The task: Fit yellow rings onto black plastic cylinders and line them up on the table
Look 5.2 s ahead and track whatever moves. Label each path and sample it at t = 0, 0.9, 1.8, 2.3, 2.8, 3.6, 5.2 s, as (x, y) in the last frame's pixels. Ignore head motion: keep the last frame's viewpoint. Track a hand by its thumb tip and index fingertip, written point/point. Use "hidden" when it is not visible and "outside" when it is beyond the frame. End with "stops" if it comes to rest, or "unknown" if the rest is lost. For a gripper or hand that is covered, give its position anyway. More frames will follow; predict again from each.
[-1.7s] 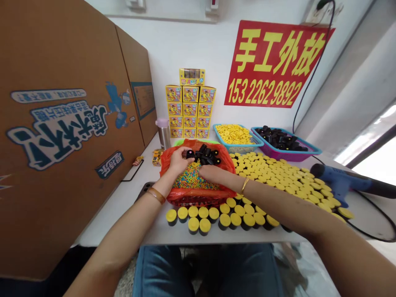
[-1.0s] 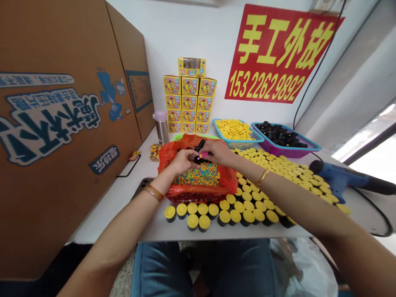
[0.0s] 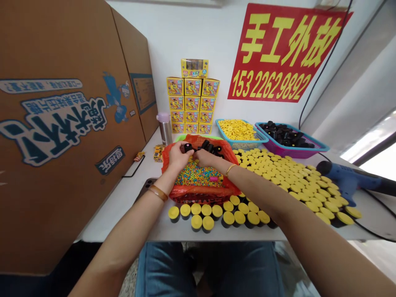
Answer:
black plastic cylinder: (187, 148) (197, 153) (202, 146) (203, 147) (202, 146) (203, 153) (249, 163)
yellow plastic ring: hidden (201, 152) (202, 141) (203, 141) (201, 141) (204, 151) (249, 161)
left hand: (193, 151)/(189, 145) (204, 160)/(203, 148) (204, 142)/(201, 152) unknown
right hand: (199, 162)/(194, 162) (198, 153)/(202, 149) (205, 142)/(204, 158) (204, 141)/(205, 155) (204, 141)/(207, 155) (205, 147)/(207, 158) (239, 160)/(236, 162)

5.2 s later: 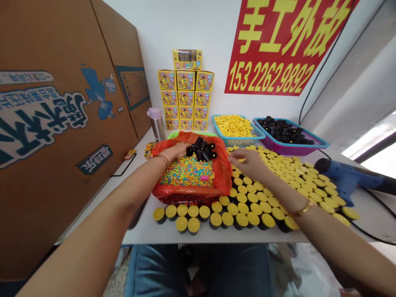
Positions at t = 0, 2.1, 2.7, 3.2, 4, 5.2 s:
small pink scoop: (205, 178) (200, 160) (202, 177) stops
black plastic cylinder: (189, 152) (183, 155) (171, 147) (181, 150) (185, 152) (185, 151)
left hand: (189, 151)/(192, 148) (189, 162)/(187, 152) (179, 149)/(176, 142) (192, 160)/(185, 144) (194, 159)/(187, 149) (196, 162)/(193, 144)
right hand: (231, 158)/(228, 161) (201, 164)/(198, 164) (185, 159)/(182, 161) (184, 146)/(186, 148) (184, 148)/(188, 159) (189, 143)/(191, 158)

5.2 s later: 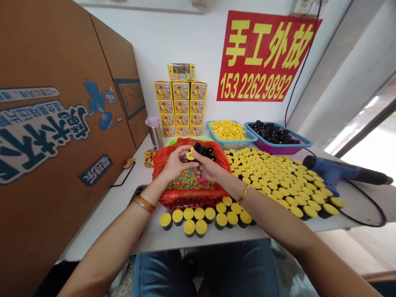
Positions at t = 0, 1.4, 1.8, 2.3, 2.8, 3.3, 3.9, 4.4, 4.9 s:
small pink scoop: (203, 181) (203, 181) (203, 181) (203, 181) (201, 175) (199, 170) (189, 179) (194, 162) (199, 171)
black plastic cylinder: (187, 156) (304, 155) hidden hidden hidden hidden hidden hidden hidden
yellow plastic ring: (191, 155) (305, 150) hidden hidden hidden hidden hidden hidden hidden
black plastic cylinder: hidden (194, 155) (194, 155) (194, 155) (190, 156) (186, 158) (179, 156) (190, 166) (184, 160)
left hand: (199, 165)/(194, 149) (196, 159)/(192, 158) (193, 158)/(188, 157) (186, 157)/(186, 158) (190, 160)/(191, 155) (193, 163)/(188, 156) (187, 162)/(183, 155) (196, 175)/(193, 166) (192, 168)/(188, 161)
right hand: (192, 148)/(193, 163) (297, 152)/(302, 153) (288, 153)/(289, 156) (274, 147)/(272, 148) (207, 183)/(203, 186) (206, 178)/(203, 180) (191, 183)/(186, 181) (195, 161)/(192, 163) (201, 173)/(199, 168)

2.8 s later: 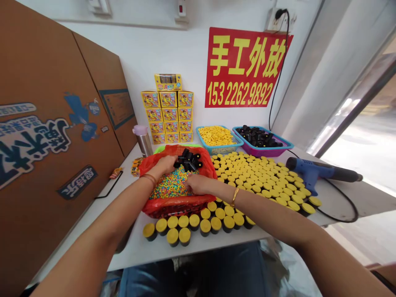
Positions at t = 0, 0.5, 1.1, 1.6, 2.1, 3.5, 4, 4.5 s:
small pink scoop: (188, 182) (186, 177) (174, 187) (179, 170) (184, 179) (185, 186) stops
black plastic cylinder: (177, 163) (171, 166) (165, 165) (175, 174) (170, 168) (176, 169) stops
left hand: (178, 167)/(179, 163) (178, 171)/(174, 164) (173, 170)/(169, 163) (181, 183)/(179, 174) (178, 176)/(174, 168) (181, 176)/(180, 166) (180, 174)/(180, 163) (184, 174)/(176, 155)
right hand: (194, 190)/(190, 193) (194, 185)/(190, 187) (177, 191)/(173, 189) (181, 168)/(178, 171) (188, 181)/(186, 175) (178, 161)/(180, 165) (180, 156)/(178, 175) (174, 161)/(179, 170)

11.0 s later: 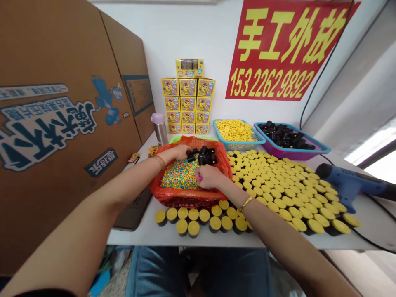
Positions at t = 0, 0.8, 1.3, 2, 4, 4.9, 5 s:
small pink scoop: (199, 177) (204, 185) (204, 185) (204, 185) (202, 168) (194, 177) (197, 179)
handful of yellow rings: hidden hidden (226, 129) (228, 112) (197, 169) stops
left hand: (187, 159)/(193, 156) (186, 158)/(187, 155) (184, 160)/(183, 156) (183, 162)/(182, 159) (204, 168)/(208, 170) (186, 158)/(190, 156) (189, 158)/(194, 155)
right hand: (199, 183)/(198, 180) (226, 132)/(230, 126) (225, 140)/(228, 132) (228, 114)/(229, 117) unknown

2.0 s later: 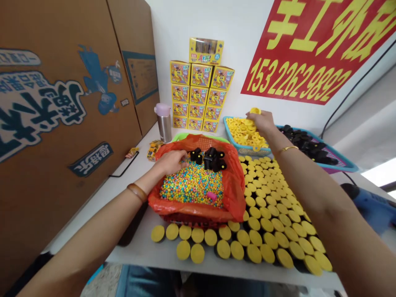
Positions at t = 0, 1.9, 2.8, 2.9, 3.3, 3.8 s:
small pink scoop: (212, 196) (210, 176) (200, 184) (204, 187) (205, 192) (195, 184)
handful of yellow rings: (254, 113) (217, 195) stops
black plastic cylinder: (194, 155) (194, 155) (194, 155) (199, 155) (196, 152) (186, 163)
left hand: (188, 165)/(187, 160) (214, 177)/(218, 179) (192, 160)/(197, 158) (195, 160)/(201, 157) (194, 157)/(197, 150) (196, 171)/(192, 160)

